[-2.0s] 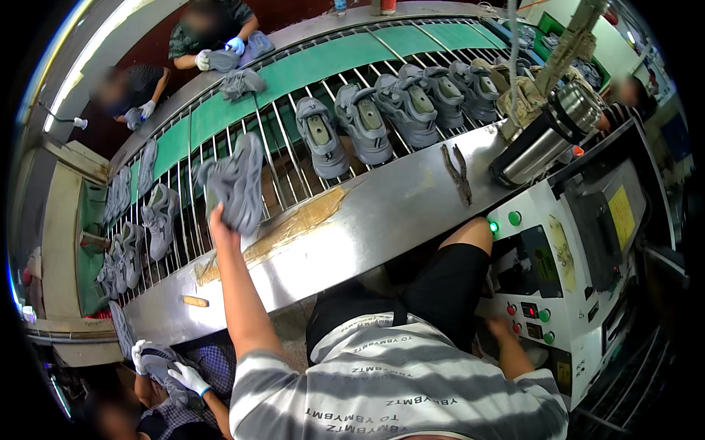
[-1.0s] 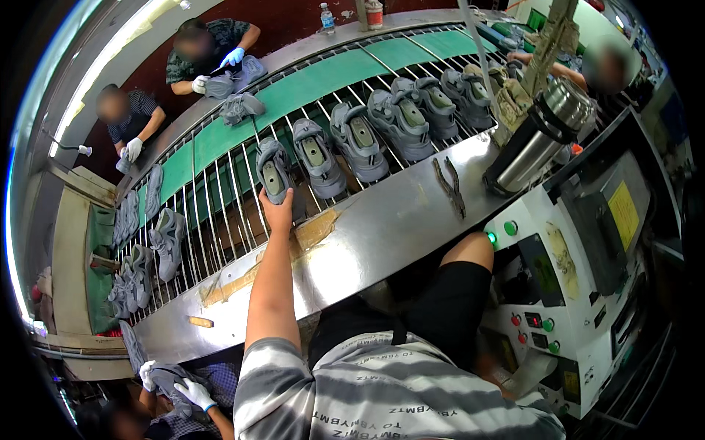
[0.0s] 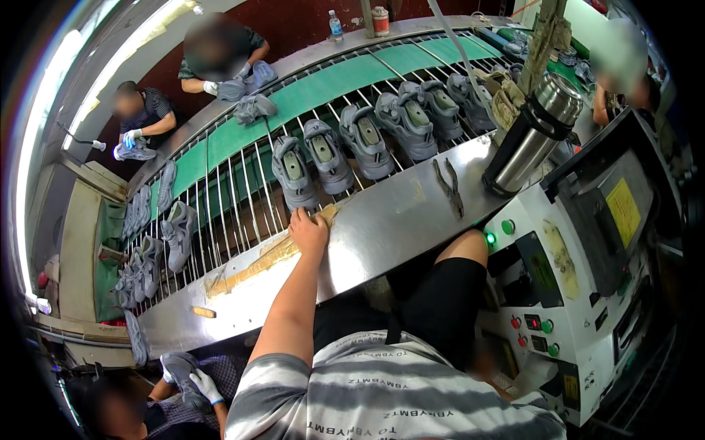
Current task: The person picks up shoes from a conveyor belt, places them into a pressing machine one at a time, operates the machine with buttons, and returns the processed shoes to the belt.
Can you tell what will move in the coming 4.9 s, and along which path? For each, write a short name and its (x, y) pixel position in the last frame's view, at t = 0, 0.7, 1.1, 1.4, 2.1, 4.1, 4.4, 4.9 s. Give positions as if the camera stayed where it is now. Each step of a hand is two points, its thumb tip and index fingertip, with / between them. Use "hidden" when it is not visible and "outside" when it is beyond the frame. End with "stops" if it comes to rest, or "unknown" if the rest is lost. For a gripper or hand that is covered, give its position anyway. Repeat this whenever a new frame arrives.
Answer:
gray sneaker: hidden hidden hidden hidden hidden (217, 188) (234, 174) hidden
left hand: (317, 216)/(301, 207) (316, 216)/(301, 206) (313, 219)/(302, 208) (309, 223)/(303, 212) (334, 249)/(320, 239) (231, 202)/(243, 206) (237, 185)/(245, 183) (222, 185)/(220, 180)
right hand: (473, 335)/(477, 335) (480, 334)/(482, 336) (487, 331)/(486, 334) (594, 326)/(594, 328) (580, 324)/(580, 327) (347, 246)/(350, 241) (357, 247)/(360, 244) (346, 233)/(349, 230)

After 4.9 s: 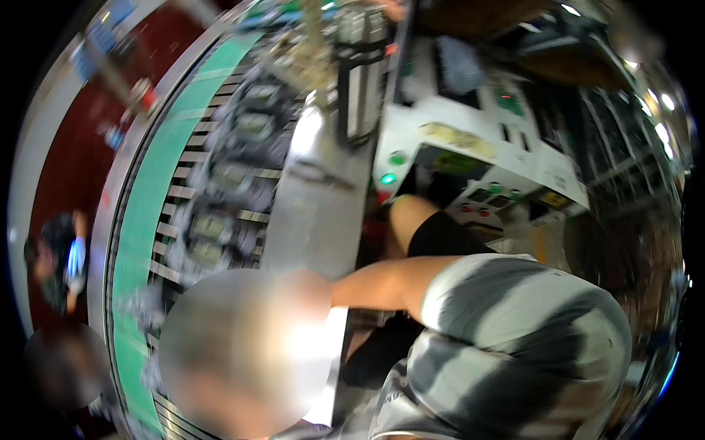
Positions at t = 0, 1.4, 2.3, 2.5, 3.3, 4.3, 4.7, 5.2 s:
gray sneaker: (459, 64) (459, 64) (459, 64) (459, 64) (454, 66) (285, 324) (228, 306) (216, 281)
left hand: (174, 374)/(168, 371) (365, 316)/(370, 317) (510, 221)/(505, 220) (507, 206)/(502, 207) (365, 402)/(371, 399) (316, 344)/(293, 342) (253, 301)/(234, 325) (182, 308)/(187, 303)
right hand: (296, 309)/(294, 304) (575, 113)/(573, 105) (568, 230)/(563, 231) (559, 219)/(556, 227) (441, 59)/(468, 52) (336, 304)/(310, 296) (294, 259)/(291, 254) (295, 261)/(297, 258)

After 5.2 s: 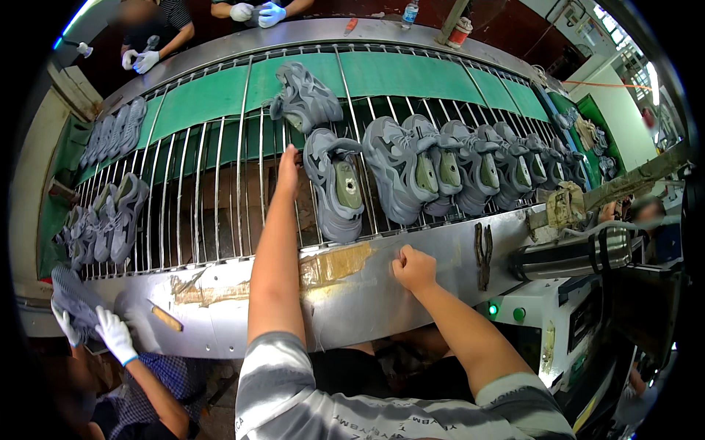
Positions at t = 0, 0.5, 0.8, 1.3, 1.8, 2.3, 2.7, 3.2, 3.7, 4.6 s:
gray sneaker: (305, 99) (314, 98) (301, 98) (250, 246) (441, 374) (598, 332) (589, 317) (593, 316) (593, 316) hidden
left hand: (290, 146)/(292, 147) (301, 113)/(306, 109) (280, 104)/(281, 102) (214, 279)/(221, 262) (392, 387)/(397, 355) (399, 289)/(392, 290) (397, 296)/(391, 296) (438, 291)/(435, 282) (467, 300)/(464, 301) (367, 353)/(362, 351)
right hand: (400, 259)/(405, 260) (400, 263)/(406, 264) (395, 263)/(401, 264) (390, 252)/(396, 248) (458, 368)/(469, 328) (613, 331)/(617, 331) (598, 302)/(606, 311) (554, 373)/(562, 369) (553, 424)/(561, 428) (573, 418)/(574, 433)

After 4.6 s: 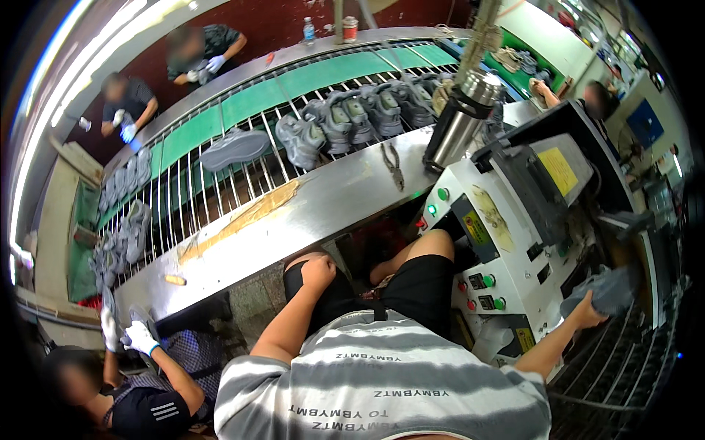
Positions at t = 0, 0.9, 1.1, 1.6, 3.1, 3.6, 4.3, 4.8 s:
gray sneaker: (601, 294) (248, 223) (255, 203) (252, 165) (269, 154) stops
gray sneaker: (235, 150) (235, 150) (235, 150) (235, 150) (200, 188) (294, 229) (574, 297) (594, 282)
left hand: (331, 263)/(329, 264) (258, 237)/(248, 231) (270, 227)/(247, 218) (268, 176)/(245, 176) (181, 175)/(184, 177) (259, 241)/(296, 228) (338, 265)/(336, 267) (333, 256)/(334, 259)
right hand: (592, 288)/(608, 308) (298, 241)/(285, 231) (307, 215)/(304, 209) (326, 197)/(327, 196) (319, 204)/(322, 199) (344, 217)/(337, 209) (580, 320)/(591, 305) (602, 267)/(615, 276)

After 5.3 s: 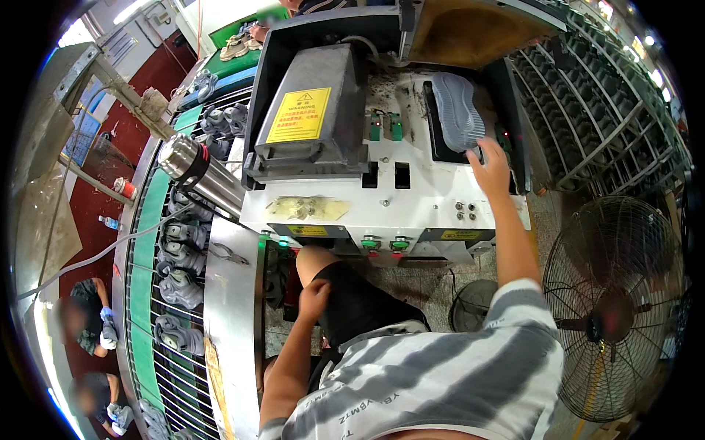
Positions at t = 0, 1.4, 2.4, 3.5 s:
gray sneaker: hidden (322, 98) (228, 405) (186, 379)
left hand: (327, 285)/(327, 284) (250, 358)/(256, 363) (239, 413)/(234, 419) (159, 355)/(152, 360)
right hand: (471, 154)/(480, 140) (300, 113)/(332, 86) (234, 389)/(226, 387) (239, 326)/(239, 322)

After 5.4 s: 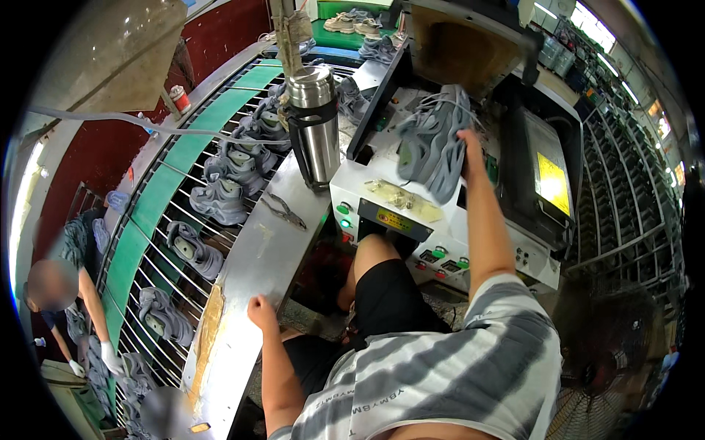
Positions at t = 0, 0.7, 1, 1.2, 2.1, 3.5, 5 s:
gray sneaker: (165, 316) (165, 316) (165, 316) (165, 316) (164, 311) (169, 294) (169, 294)
gray sneaker: hidden hidden (532, 179) (532, 179) (532, 179) (522, 169) (179, 331)
gray sneaker: (435, 143) (433, 122) (431, 120) (431, 120) hidden hidden hidden
left hand: (260, 295)/(264, 305) (267, 307)/(267, 311) (329, 231)/(330, 226) (340, 211)/(346, 208) (173, 313)/(161, 321) (248, 340)/(248, 339) (203, 329)/(182, 338)
right hand: (461, 131)/(457, 126) (426, 116)/(451, 112) (438, 225)/(440, 217) (449, 256)/(449, 253) (480, 226)/(482, 217) (519, 159)/(539, 160) (242, 340)/(239, 335)

